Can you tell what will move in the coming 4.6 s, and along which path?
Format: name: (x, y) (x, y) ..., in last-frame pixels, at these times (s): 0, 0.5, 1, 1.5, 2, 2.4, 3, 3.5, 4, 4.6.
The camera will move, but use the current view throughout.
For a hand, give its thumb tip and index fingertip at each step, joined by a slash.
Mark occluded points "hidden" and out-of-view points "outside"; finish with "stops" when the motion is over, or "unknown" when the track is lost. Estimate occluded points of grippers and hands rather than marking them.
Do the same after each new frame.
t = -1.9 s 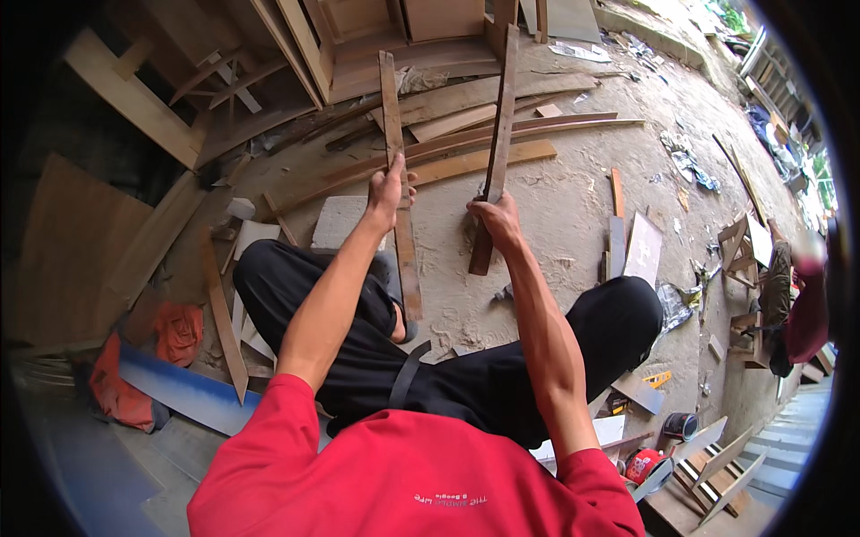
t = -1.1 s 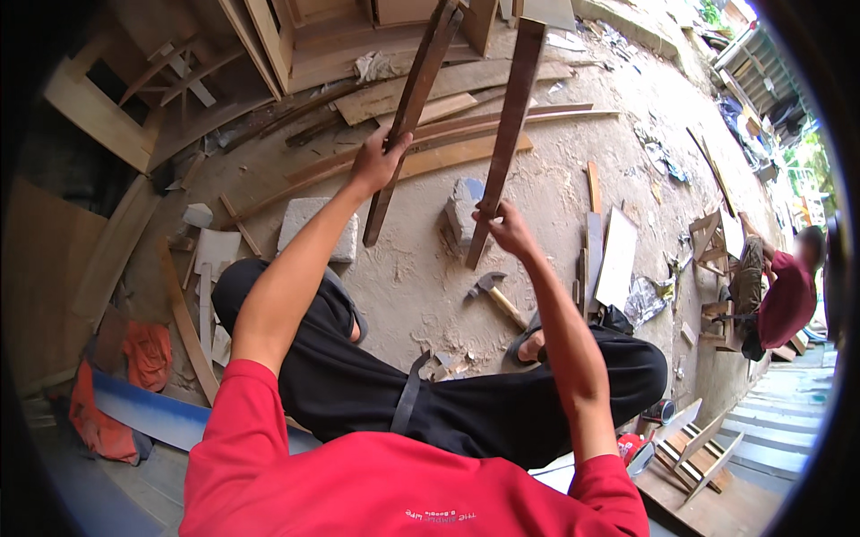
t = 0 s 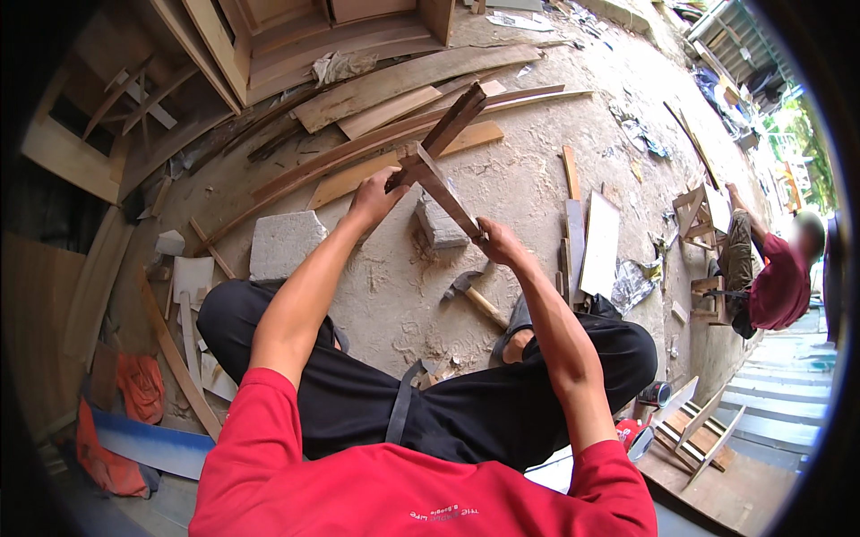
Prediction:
long brown wooden batten: (422, 153) (431, 172) (421, 180) (422, 184) (405, 165) (398, 155) (422, 159) (396, 164) (397, 164) (406, 167)
dark brown wooden batten: (445, 195) (424, 213) (401, 197) (391, 214) (407, 235) (424, 239) (430, 211) (417, 224) (412, 231) (405, 236)
left hand: (407, 188)/(400, 174) (407, 197)/(407, 186) (398, 202)/(393, 191) (409, 203)/(405, 191) (396, 182)/(390, 170) (388, 167)/(383, 155) (399, 177)/(401, 164) (392, 171)/(385, 158) (389, 173)/(382, 161) (394, 178)/(388, 166)
right hand: (475, 238)/(477, 230) (469, 245)/(472, 237) (448, 244)/(451, 233) (444, 252)/(446, 238) (456, 265)/(453, 248) (464, 265)/(461, 250) (461, 252)/(461, 243) (454, 255)/(453, 241) stops

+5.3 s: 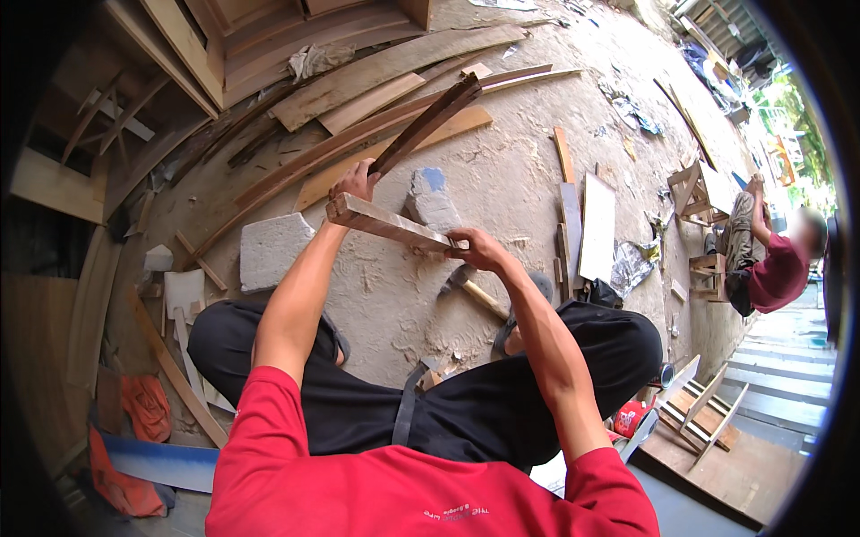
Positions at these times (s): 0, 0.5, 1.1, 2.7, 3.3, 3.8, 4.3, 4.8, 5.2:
long brown wooden batten: (387, 160) (359, 166) (341, 193) (378, 276) (383, 239) stops
dark brown wooden batten: (398, 228) (491, 174) (466, 162) (471, 216) (507, 233) (538, 269) stops
rectangular plywood panel: (372, 103) (372, 103) (372, 103) (372, 103) (372, 103) (372, 103) (372, 103) (354, 109) (358, 102)
left hand: (378, 173)/(371, 160) (354, 182)/(347, 167) (348, 200)/(340, 194) (383, 283)/(372, 276) (381, 239)/(371, 228) (331, 257)/(290, 229) (340, 262)/(300, 234) stops
right hand: (446, 255)/(444, 238) (491, 232)/(492, 219) (513, 214)/(517, 208) (507, 256)/(508, 254) (516, 267)/(521, 268) (420, 200)/(422, 193) (369, 115)/(374, 117) (362, 119)/(365, 122) (353, 129)/(359, 127)

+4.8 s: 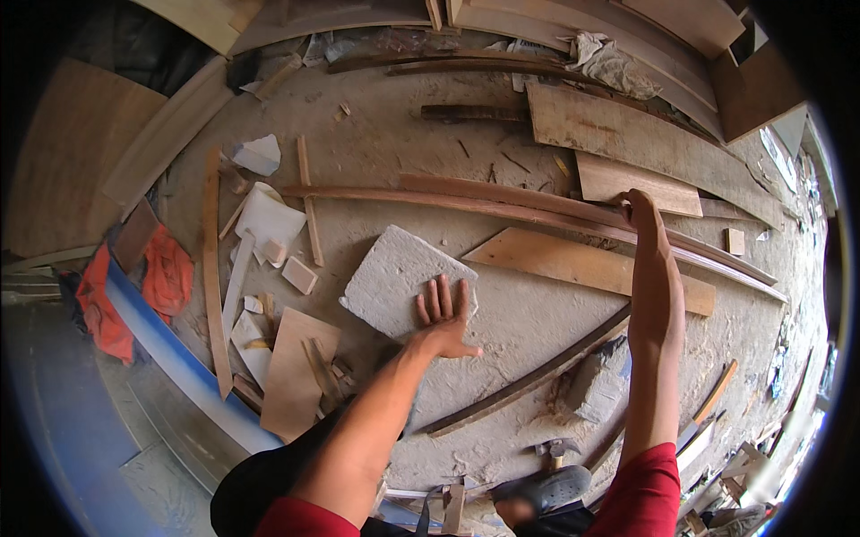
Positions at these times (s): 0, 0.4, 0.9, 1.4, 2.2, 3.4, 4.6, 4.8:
long brown wooden batten: (540, 376) (540, 376) (540, 376) (540, 376) (540, 376) (547, 333) (539, 365) (539, 365)
dark brown wooden batten: (606, 443) (606, 443) (606, 443) (606, 443) (606, 443) (606, 443) (606, 443) (615, 408)
rectangular plywood panel: (638, 185) (654, 189) (673, 246) (654, 499) (541, 493) (547, 461) (529, 452) (530, 443)
left hand: (482, 352)/(465, 281) (484, 352)/(466, 278) (481, 352)/(462, 272) (548, 336)/(529, 318) (534, 427)/(533, 414) (436, 394)/(447, 379) (458, 388)/(468, 381) (450, 385)/(460, 378)
right hand: (629, 191)/(629, 197) (614, 196)/(620, 200) (677, 252)/(669, 254) (668, 481)/(688, 451) (540, 478)/(559, 462) (573, 465)/(579, 452) (611, 447)/(615, 448) (589, 448)/(588, 453)

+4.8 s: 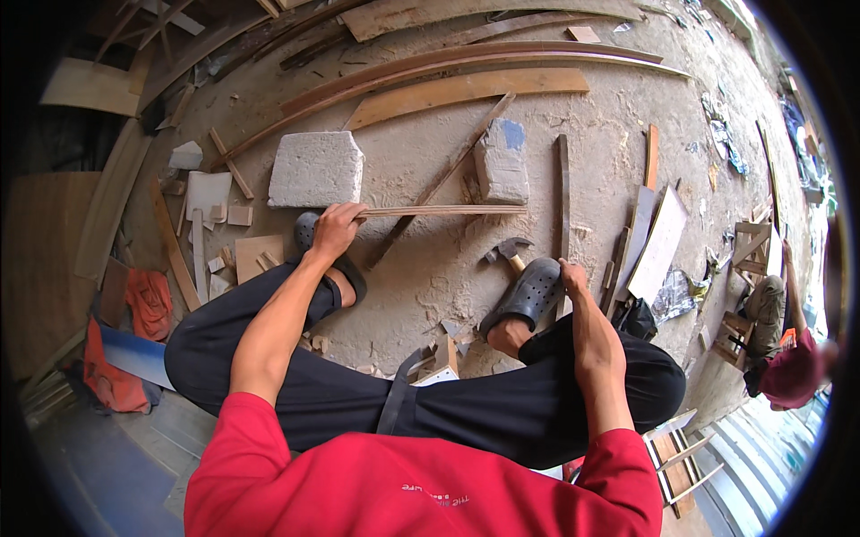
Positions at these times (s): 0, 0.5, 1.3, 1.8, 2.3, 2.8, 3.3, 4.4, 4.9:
dark brown wooden batten: (564, 222) (580, 212) (608, 134) (516, 150) (484, 160) (474, 154) (494, 139) (581, 182) (562, 167)
rectangular plywood panel: (434, 211) (429, 209) (433, 199) (433, 210) (422, 226) (417, 220) (435, 210) (497, 214) (465, 211)
left hand: (359, 219)/(363, 209) (354, 222)/(360, 208) (361, 205)/(373, 194) (360, 215)/(372, 200) (351, 238)/(358, 226) (372, 248)/(349, 244) (468, 285)/(457, 286) (511, 150)/(497, 141) (386, 228)/(374, 202)
right hand: (557, 259)/(563, 268) (573, 246)/(587, 251) (602, 159)/(607, 167) (527, 203)/(554, 205) (504, 225)/(519, 214) (499, 220)/(511, 212) (520, 214)/(529, 208) (557, 249)/(564, 239) (547, 231)/(554, 219)

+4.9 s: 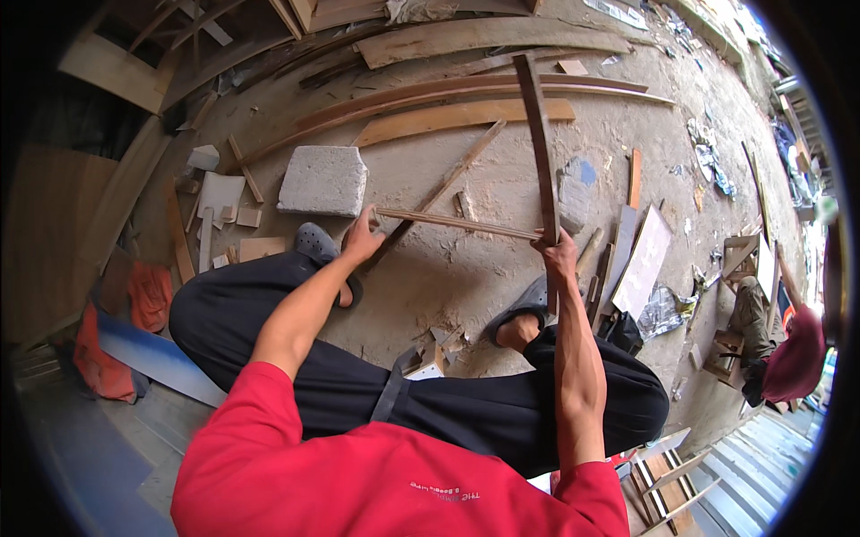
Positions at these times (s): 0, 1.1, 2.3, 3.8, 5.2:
long brown wooden batten: (433, 199) (473, 214) (462, 205) stops
dark brown wooden batten: (547, 181) (568, 186) (547, 193) (494, 227) (489, 217)
rectangular plywood panel: (460, 223) (463, 227) (466, 226) (450, 241) (449, 243)
left hand: (387, 237)/(377, 213) (391, 257)/(394, 250) (389, 202)/(389, 204) (392, 241)/(399, 229) (395, 238)/(400, 226)
right hand: (534, 243)/(541, 233) (538, 251)/(543, 243) (541, 248)/(543, 239) (491, 269)/(500, 263) (497, 277)/(505, 282)

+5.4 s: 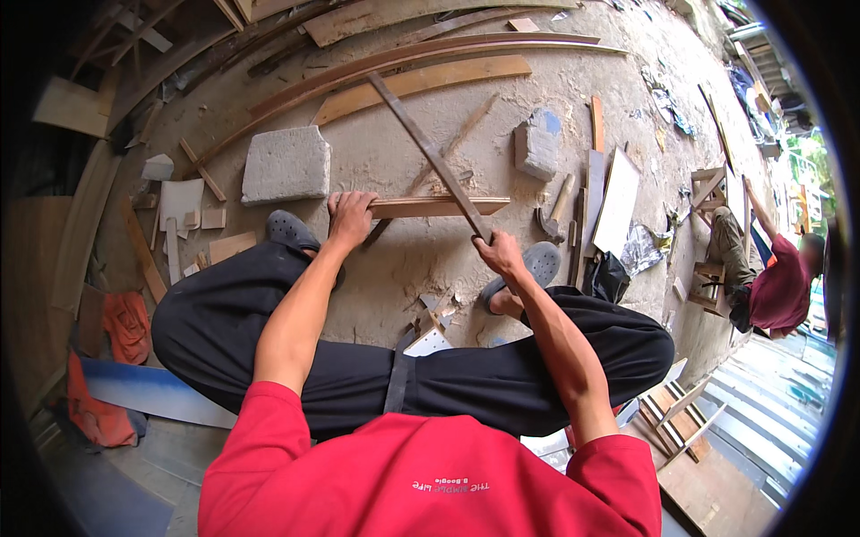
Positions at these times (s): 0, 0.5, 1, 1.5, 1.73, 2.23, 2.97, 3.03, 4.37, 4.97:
dark brown wooden batten: (447, 179) (416, 182) (416, 179) (417, 173) (418, 173) (424, 173) (426, 180) (427, 180) (423, 182) (431, 195)
left hand: (370, 210)/(374, 197) (369, 216)/(372, 201) (371, 219)/(372, 205) (367, 219)/(372, 205) (363, 219)/(371, 206) (366, 217)/(373, 202) (375, 220)/(374, 205) (377, 220)/(375, 204) (419, 224)/(414, 203) (427, 217)/(417, 210)
right hand: (474, 239)/(486, 245) (456, 238)/(471, 241) (455, 238)/(473, 243) (452, 242)/(465, 240) (451, 242)/(463, 238) (464, 225)/(456, 244) (452, 235)/(462, 245) (453, 235)/(463, 246) (448, 243)/(465, 254) (471, 265)/(490, 274)

